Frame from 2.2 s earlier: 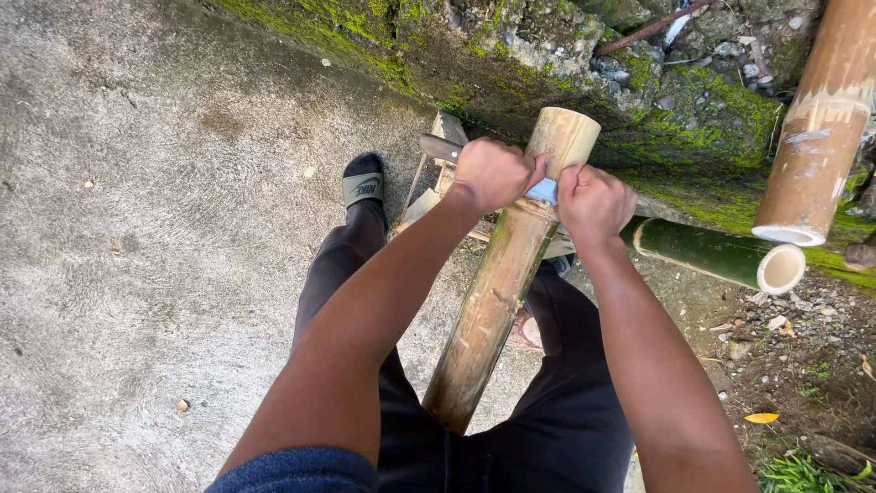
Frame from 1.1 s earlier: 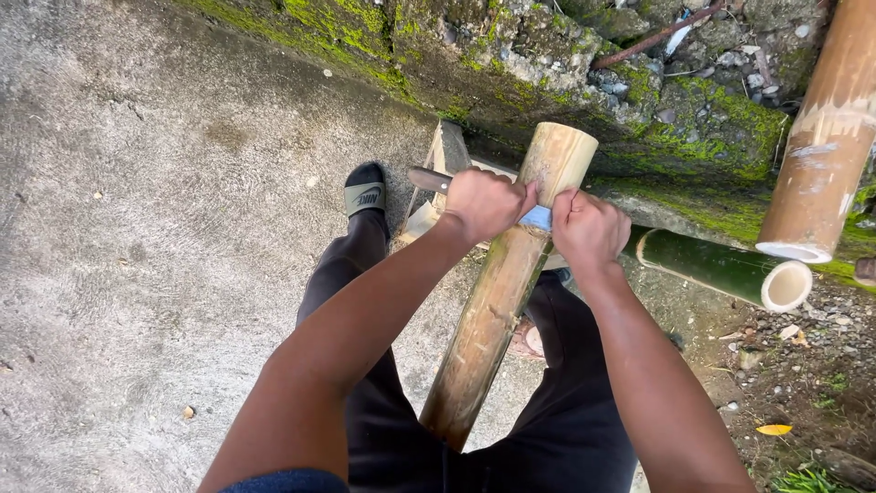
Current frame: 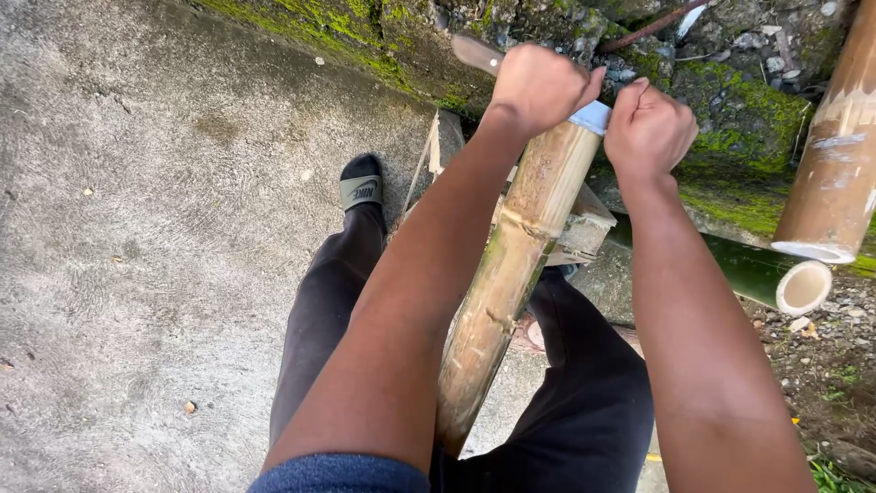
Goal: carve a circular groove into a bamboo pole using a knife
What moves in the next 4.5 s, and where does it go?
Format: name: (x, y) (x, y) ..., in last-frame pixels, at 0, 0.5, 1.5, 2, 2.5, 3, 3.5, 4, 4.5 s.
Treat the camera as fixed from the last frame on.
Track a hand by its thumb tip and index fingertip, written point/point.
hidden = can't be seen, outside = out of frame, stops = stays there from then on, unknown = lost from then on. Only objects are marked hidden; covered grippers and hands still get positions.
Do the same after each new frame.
knife with wooden handle: (572, 107) (572, 111) (574, 116) (567, 125) (555, 151) (552, 164) (544, 187) stops
left hand: (601, 75)/(560, 98) (601, 78)/(561, 101) (601, 84)/(562, 109) (592, 95)/(550, 120) (578, 123)/(540, 147) (575, 136)/(536, 159) (564, 162)/(527, 177) (561, 165)/(526, 184) (554, 166)/(525, 180)
right hand: (641, 79)/(631, 115) (639, 83)/(629, 114) (639, 87)/(628, 119) (627, 97)/(621, 131) (613, 122)/(609, 154) (608, 136)/(603, 168) (599, 159)/(593, 188) (593, 164)/(589, 191) (593, 164)/(588, 192)

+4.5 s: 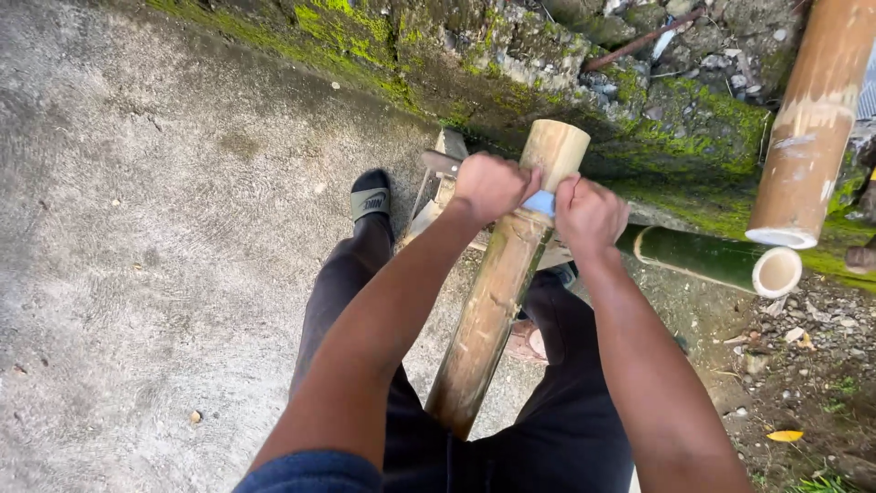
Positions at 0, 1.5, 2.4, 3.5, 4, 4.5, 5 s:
knife with wooden handle: (526, 197) (591, 300) (576, 291) (566, 290) (563, 287) (562, 286) (576, 287)
partly peeled bamboo pole: (505, 278) (499, 293) (459, 275) (488, 288) (498, 292) (497, 293) (503, 298)
left hand: (537, 175)/(513, 190) (542, 246)/(528, 197) (497, 108)/(472, 115) (560, 150)/(500, 145) (577, 150)/(511, 144) stops
right hand: (571, 173)/(569, 199) (571, 307)/(561, 297) (559, 297)/(546, 291) (552, 295)/(538, 289) (549, 294)/(534, 289) (559, 289)/(532, 290) (577, 289)/(557, 298)

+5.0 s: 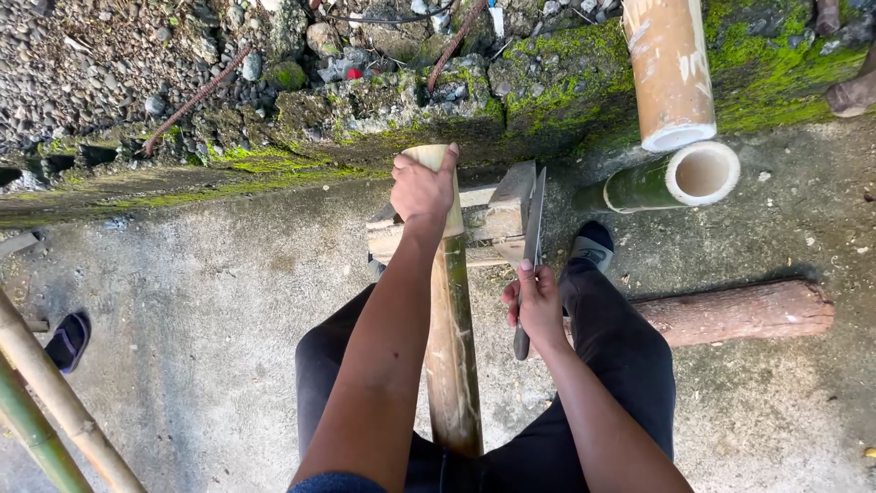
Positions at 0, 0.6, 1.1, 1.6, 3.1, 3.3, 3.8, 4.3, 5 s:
knife with wooden handle: (530, 260) (522, 260) (520, 258) (545, 223) (444, 126) stops
partly peeled bamboo pole: (449, 299) (449, 296) (450, 293) (451, 288) (453, 248) stops
left hand: (455, 146)/(407, 168) (449, 137)/(411, 171) (435, 133)/(409, 161) (404, 125)/(400, 155) (438, 117)/(433, 109) stops
right hand: (525, 262)/(521, 278) (525, 264)/(513, 275) (528, 260)/(523, 273) (555, 228)/(545, 242) (448, 131)/(463, 139) (449, 134)/(467, 140) (453, 128)/(474, 136) stops

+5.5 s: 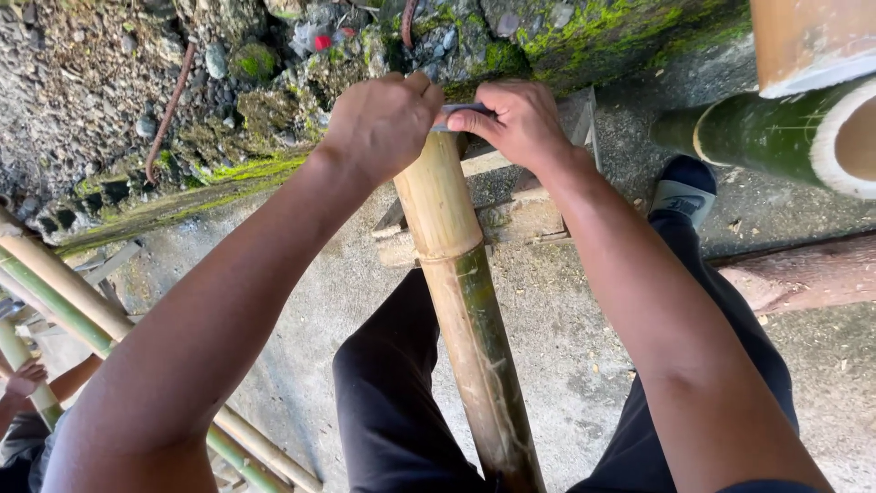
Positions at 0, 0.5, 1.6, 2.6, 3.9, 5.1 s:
left hand: (416, 113)/(420, 103) (417, 119)/(415, 111) (416, 127)/(415, 124) (415, 120)/(420, 114) stops

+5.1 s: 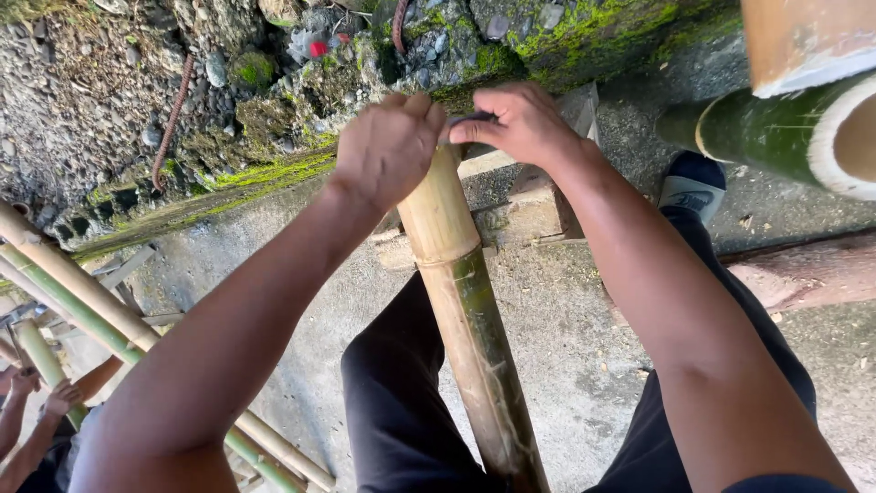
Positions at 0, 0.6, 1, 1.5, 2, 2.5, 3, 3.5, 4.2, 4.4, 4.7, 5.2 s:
knife with wooden handle: (446, 129) (447, 200) (501, 345) (524, 348) (553, 265) (440, 184) (428, 106) (444, 97) (436, 100) (437, 104) (434, 120) (435, 98)
partly peeled bamboo pole: (463, 307) (463, 307) (463, 307) (463, 307) (477, 335) (491, 288) stops
left hand: (420, 130)/(423, 121) (411, 216)/(399, 181) (467, 361)/(462, 327) (330, 322)/(340, 311) (547, 427)/(488, 348) (411, 242)/(377, 241) (381, 111)/(371, 103) (336, 113)/(345, 96) (410, 114)/(356, 102) (394, 123)/(349, 109) (378, 136)/(312, 134) (411, 106)/(341, 106)
right hand: (454, 140)/(499, 122) (481, 200)/(539, 189) (503, 360)/(499, 369) (525, 356)/(520, 372) (546, 283)/(534, 290) (536, 115)/(547, 99) (488, 43)/(506, 80) (502, 53)/(504, 91) (494, 52)/(496, 93) (493, 55)/(497, 98) (488, 68)/(503, 111) (499, 44)/(515, 87)

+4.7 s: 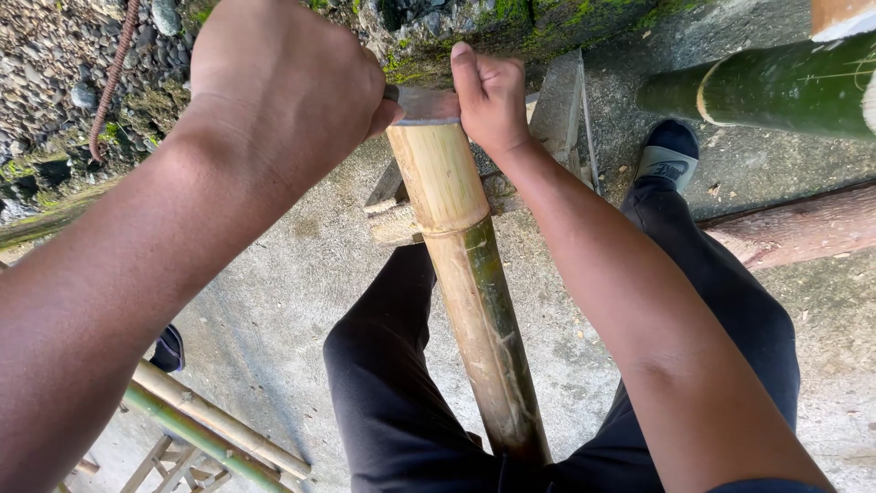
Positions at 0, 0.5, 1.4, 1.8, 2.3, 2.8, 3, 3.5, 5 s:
knife with wooden handle: (405, 104) (405, 80) (401, 107) (398, 117) (397, 115) (401, 142) (404, 154) (406, 179) (341, 231)
partly peeled bamboo pole: (469, 278) (469, 278) (469, 278) (469, 278) (469, 278) (469, 278) (469, 278) (469, 278) (501, 262)
left hand: (350, 123)/(274, 120) (386, 89)/(306, 89) (371, 121)/(287, 113) (375, 137)/(292, 121) (365, 134)/(294, 122) (381, 160)/(307, 160) (386, 181)/(309, 180) (388, 204)/(321, 208) (341, 263)/(382, 259)
right hand: (457, 48)/(472, 94) (469, 23)/(485, 69) (460, 42)/(480, 88) (460, 48)/(474, 94) (459, 42)/(479, 83) (462, 66)/(482, 108) (465, 80)/(485, 120) (466, 104)/(483, 136) (505, 76)/(500, 78)

